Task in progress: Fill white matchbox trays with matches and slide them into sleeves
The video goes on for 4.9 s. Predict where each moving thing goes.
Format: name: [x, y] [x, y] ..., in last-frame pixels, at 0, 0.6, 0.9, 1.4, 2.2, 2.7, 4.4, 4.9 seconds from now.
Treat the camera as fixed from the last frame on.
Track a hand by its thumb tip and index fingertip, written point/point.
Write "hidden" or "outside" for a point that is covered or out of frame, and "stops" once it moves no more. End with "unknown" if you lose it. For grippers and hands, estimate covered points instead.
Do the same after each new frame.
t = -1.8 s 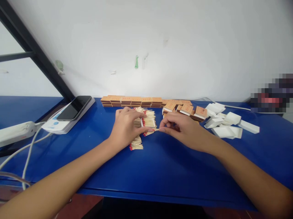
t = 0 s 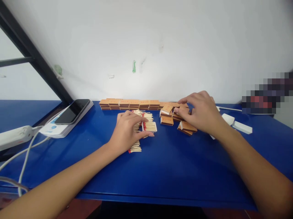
orange matchbox sleeve: [189, 127] [189, 127] [165, 138] [165, 136] [162, 124] [157, 123] [164, 102] [164, 102]
left hand: [154, 137]/[148, 123] [151, 132]/[145, 120] [151, 134]/[145, 120] [151, 133]/[145, 120] [153, 134]/[148, 119] [156, 133]/[152, 117] [147, 120]/[147, 116] [147, 120]/[146, 118]
right hand: [176, 110]/[177, 107] [164, 115]/[165, 106] [169, 146]/[160, 132] [169, 141]/[172, 138] [167, 129]/[162, 121] [161, 129]/[157, 119] [202, 94]/[202, 95] [206, 122]/[207, 119]

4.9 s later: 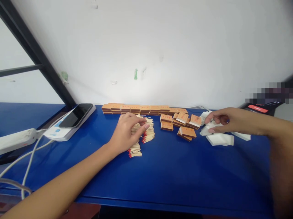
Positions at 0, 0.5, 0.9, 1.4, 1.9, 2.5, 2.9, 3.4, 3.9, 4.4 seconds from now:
white matchbox tray: [209, 129] [182, 130] [152, 130] [143, 121] [145, 122] [145, 123] [145, 124] [151, 132] [146, 125] [146, 126]
small bunch of red-tipped matches: hidden hidden hidden hidden [149, 144] [148, 145] [149, 146] [152, 133] hidden hidden
left hand: [148, 126]/[147, 123] [149, 127]/[148, 123] [155, 139]/[153, 122] [144, 127]/[143, 115] [145, 128]/[144, 116] [146, 129]/[144, 118] [146, 130]/[144, 119] [153, 139]/[151, 127] [146, 131]/[144, 120] [146, 131]/[145, 121]

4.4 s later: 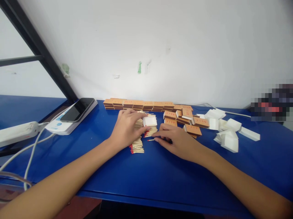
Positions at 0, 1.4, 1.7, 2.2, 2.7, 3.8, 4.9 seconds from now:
small bunch of red-tipped matches: [152, 140] [154, 128] hidden hidden hidden hidden hidden
right hand: [157, 138]/[152, 139] [160, 129]/[161, 132] [156, 137]/[155, 139] [155, 138]/[153, 141] [157, 137]/[157, 141] [159, 131]/[158, 130] [161, 137]/[161, 140]

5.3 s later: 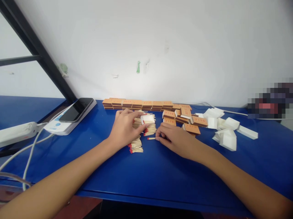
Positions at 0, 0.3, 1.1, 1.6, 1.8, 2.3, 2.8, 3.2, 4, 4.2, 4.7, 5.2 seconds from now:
white matchbox tray: [147, 119] [151, 124] [148, 118] [148, 119] [148, 119] [148, 119] [152, 126] [148, 118] [148, 120] [154, 128] [154, 128] [148, 119]
small bunch of red-tipped matches: [152, 139] [156, 125] hidden hidden hidden hidden hidden hidden hidden hidden hidden hidden
small bunch of red-tipped matches: hidden hidden [148, 136] [149, 136] [149, 136] [149, 139] [153, 127] hidden hidden hidden hidden hidden
left hand: [148, 125]/[145, 115] [152, 131]/[148, 120] [148, 124]/[144, 115] [148, 125]/[145, 116] [148, 125]/[145, 116] [148, 125]/[144, 116] [155, 132]/[151, 122] [147, 124]/[144, 115] [149, 126]/[144, 117] [155, 135]/[152, 123] [156, 136]/[153, 124] [148, 123]/[144, 115]
right hand: [160, 137]/[160, 140] [163, 125]/[163, 128] [154, 136]/[152, 139] [154, 135]/[151, 137] [154, 135]/[150, 137] [154, 137]/[155, 139] [160, 125]/[159, 127] [155, 135]/[153, 137] [160, 130]/[160, 132] [160, 127]/[160, 128] [159, 127]/[158, 128] [154, 136]/[153, 138]

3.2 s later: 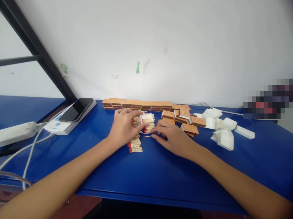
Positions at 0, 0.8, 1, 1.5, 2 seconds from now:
white matchbox tray: [147, 118] [147, 120] [153, 128] [154, 128] [147, 119]
left hand: [147, 124]/[143, 115] [148, 126]/[144, 117] [154, 135]/[151, 123] [155, 136]/[152, 123] [148, 123]/[143, 115]
right hand: [154, 135]/[152, 136] [159, 129]/[159, 132] [159, 127]/[159, 128] [158, 127]/[157, 128] [153, 136]/[152, 138]

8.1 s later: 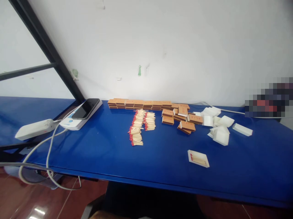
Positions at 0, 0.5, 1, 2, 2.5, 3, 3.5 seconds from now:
white matchbox tray: [198, 159] [198, 159] [198, 159] [144, 117] [147, 119] stops

